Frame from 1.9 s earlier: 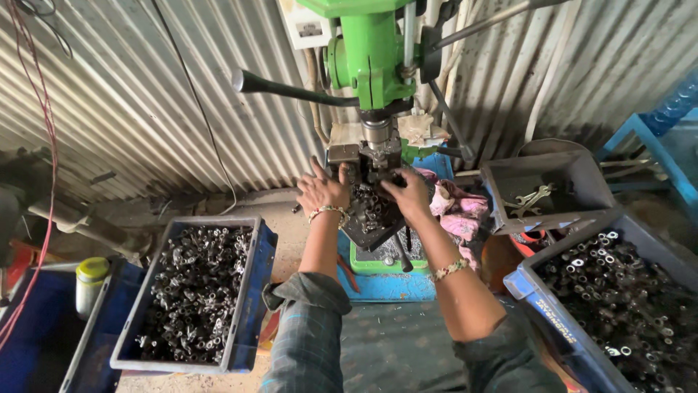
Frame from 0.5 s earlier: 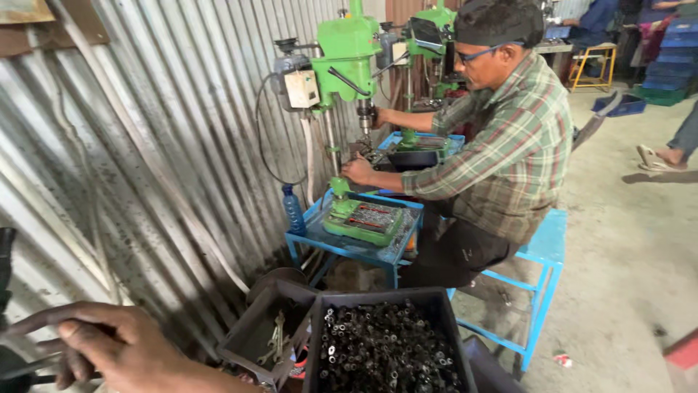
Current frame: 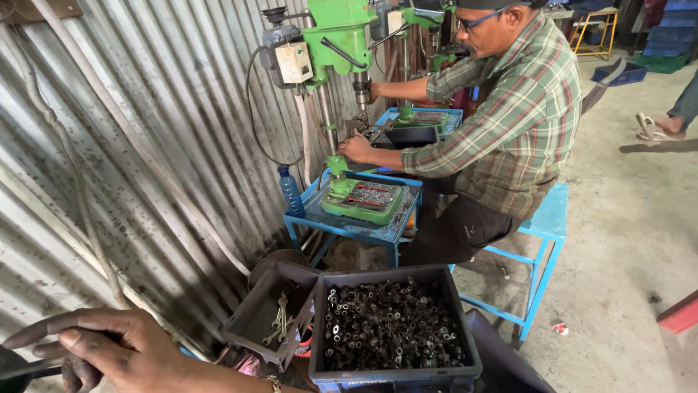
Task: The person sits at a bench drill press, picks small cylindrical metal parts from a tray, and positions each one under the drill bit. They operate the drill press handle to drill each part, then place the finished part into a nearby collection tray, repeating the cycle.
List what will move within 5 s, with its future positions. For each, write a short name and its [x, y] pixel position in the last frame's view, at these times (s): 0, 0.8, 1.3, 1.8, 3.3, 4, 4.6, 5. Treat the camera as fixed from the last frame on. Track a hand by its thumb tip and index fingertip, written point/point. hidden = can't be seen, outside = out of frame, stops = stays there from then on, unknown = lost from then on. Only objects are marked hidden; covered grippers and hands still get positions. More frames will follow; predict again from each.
drill press feed handle: [27, 371] [72, 347] [103, 331] [98, 338] [30, 306] stops
right hand: [78, 337]/[55, 334] [116, 337]/[108, 349] [130, 313]/[109, 320] [135, 320]/[113, 324] outside outside outside outside

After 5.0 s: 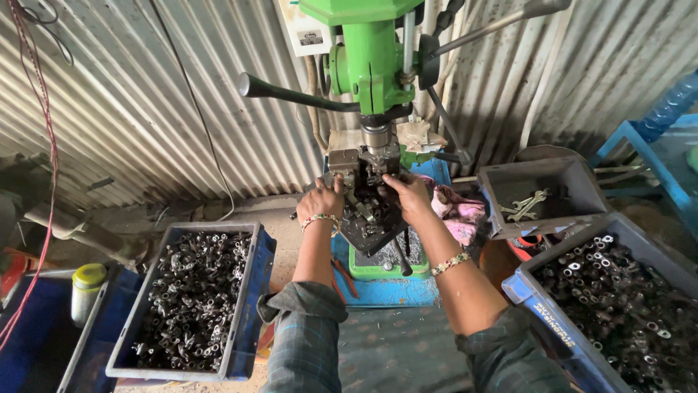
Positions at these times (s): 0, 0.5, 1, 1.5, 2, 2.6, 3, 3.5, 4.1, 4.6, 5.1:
drill press feed handle: [485, 27] [485, 27] [474, 45] [465, 79] [461, 84] [462, 88] [462, 91] [461, 92] [459, 101] [476, 33] [476, 33]
metal fixture clamp lever: [358, 204] [365, 194] [367, 193] [360, 195] [356, 197] [356, 198] [357, 197] [361, 197] [367, 189] [346, 211] [344, 207]
left hand: [338, 174]/[319, 183] [341, 158]/[327, 141] [338, 158]/[335, 150] [333, 159]/[328, 153] [329, 161]/[325, 154] [329, 162]/[323, 156] [330, 162]/[324, 154] [333, 160]/[326, 152] [337, 157]/[331, 149] [331, 182]/[316, 193] [329, 180]/[317, 192]
right hand: [381, 173]/[384, 169] [468, 177]/[471, 171] outside [518, 76]/[506, 59] [509, 91]/[495, 77] [511, 104]/[503, 87] [514, 109]/[500, 92] [514, 116]/[498, 110] [512, 132]/[501, 127] [418, 190]/[415, 182] [400, 171]/[389, 169]

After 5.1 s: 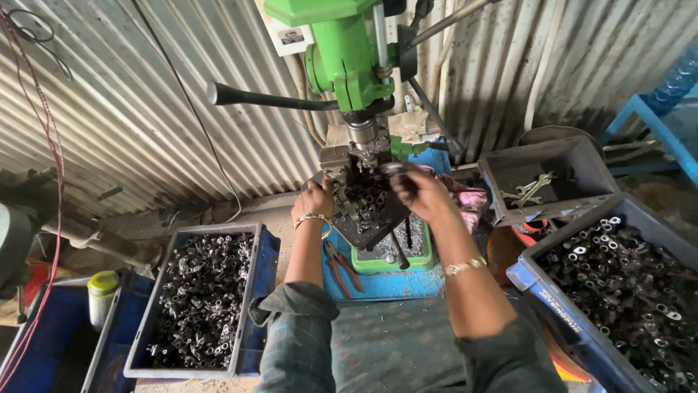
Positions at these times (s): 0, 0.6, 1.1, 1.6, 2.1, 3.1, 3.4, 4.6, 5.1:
drill press feed handle: [449, 22] [449, 22] [449, 22] [449, 22] [449, 22] [467, 12] [439, 63] [447, 72] [447, 74]
metal fixture clamp lever: [342, 203] [344, 203] [350, 202] [355, 201] [357, 201] [367, 187] [362, 188] stops
small dark metal part: hidden hidden [419, 174] [391, 187] [377, 178] hidden hidden hidden hidden
left hand: [326, 177]/[315, 189] [326, 177]/[314, 187] [328, 176]/[319, 186] [329, 175]/[319, 185] [330, 175]/[319, 184] [332, 154]/[328, 147] [329, 156]/[324, 147] stops
right hand: [395, 164]/[384, 162] [386, 174]/[400, 168] [407, 175]/[412, 175] [387, 195]/[390, 184] [374, 182]/[385, 171] outside [506, 45]/[489, 30] [491, 88]/[477, 80] [494, 100]/[485, 86]

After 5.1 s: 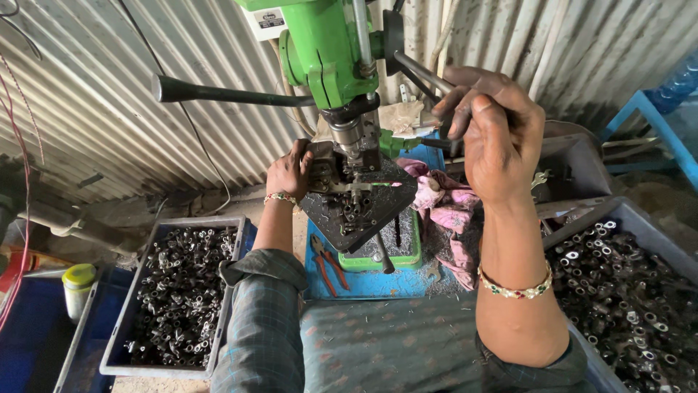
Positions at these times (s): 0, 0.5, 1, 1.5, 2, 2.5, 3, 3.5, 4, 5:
drill press feed handle: [429, 75] [418, 79] [414, 94] [419, 18] [419, 18] [419, 18] [419, 18] [419, 18] [419, 18] [436, 57]
small dark metal part: hidden hidden hidden hidden hidden [377, 195] [382, 184] [365, 175] hidden hidden
left hand: [310, 150]/[306, 142] [314, 150]/[308, 141] [320, 143]/[311, 137] [316, 167]/[292, 172] [320, 160]/[288, 162] [319, 161]/[288, 165] [320, 159]/[291, 166] [320, 160]/[287, 164] [310, 156]/[280, 156] [316, 146]/[316, 140]
right hand: [488, 101]/[478, 85] [492, 107]/[478, 105] [485, 116]/[474, 105] [463, 157]/[465, 152] [362, 158]/[367, 150] [380, 204]/[373, 186] [388, 189]/[386, 175] [362, 183]/[367, 169] [393, 173]/[410, 162] [498, 36]/[466, 33]

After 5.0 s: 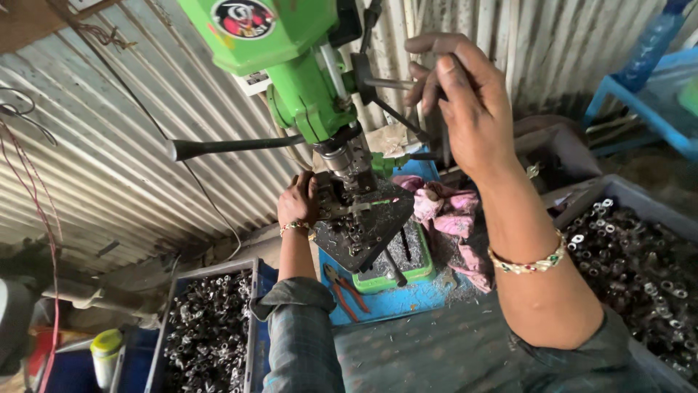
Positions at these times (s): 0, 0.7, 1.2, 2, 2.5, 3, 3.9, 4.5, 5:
drill press feed handle: [398, 84] [402, 94] [397, 96] [398, 104] [402, 120] [373, 62] stops
small dark metal part: hidden hidden hidden hidden hidden hidden hidden [379, 236] [376, 203]
left hand: [313, 178]/[313, 174] [306, 182]/[305, 179] [307, 182]/[305, 179] [311, 180]/[306, 174] [317, 176]/[308, 173] [320, 202]/[307, 215] [314, 202]/[301, 206] stops
right hand: [444, 59]/[419, 61] [441, 87]/[416, 96] [446, 104]/[417, 107] [457, 118]/[435, 117] [470, 137]/[458, 129] [393, 194]/[393, 181] [365, 192]/[364, 186] [376, 248]/[378, 231] [389, 208]/[388, 196]

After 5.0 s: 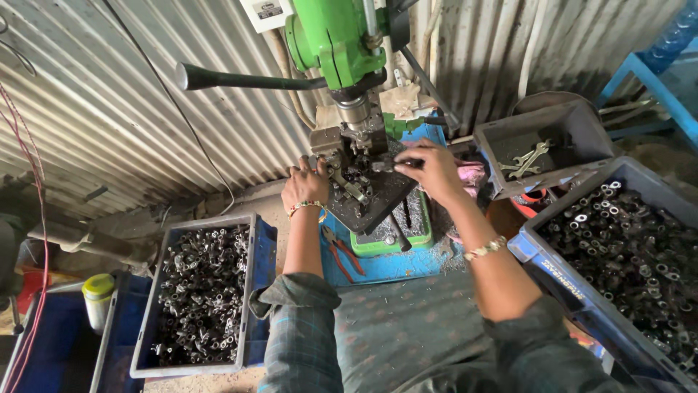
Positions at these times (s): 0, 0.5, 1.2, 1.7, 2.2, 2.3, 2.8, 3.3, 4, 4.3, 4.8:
drill press feed handle: [407, 4] [407, 4] outside hidden hidden hidden hidden [426, 45] [430, 51] [436, 59] outside
metal fixture clamp lever: [347, 186] [348, 184] [350, 170] [324, 177] [331, 181] [332, 182] [348, 177] [349, 176] [353, 168] [356, 163] hidden
small dark metal part: [385, 165] [374, 153] hidden hidden hidden hidden hidden hidden hidden hidden [383, 149]
left hand: [321, 160]/[304, 161] [320, 155]/[291, 150] [318, 136]/[313, 126] [295, 145]/[286, 134] [295, 147]/[287, 138] [297, 148]/[289, 138] [313, 142]/[309, 134] [313, 141]/[309, 133] [317, 137]/[310, 128] [319, 130]/[305, 124] [322, 160]/[310, 171]
right hand: [397, 171]/[398, 159] [376, 156]/[383, 142] outside [473, 35]/[445, 14] [471, 65]/[448, 81] [486, 59]/[467, 67] [525, 56]/[504, 74] [518, 63]/[490, 91] [507, 75]/[486, 101] [510, 87]/[486, 92] [378, 146]/[379, 138]

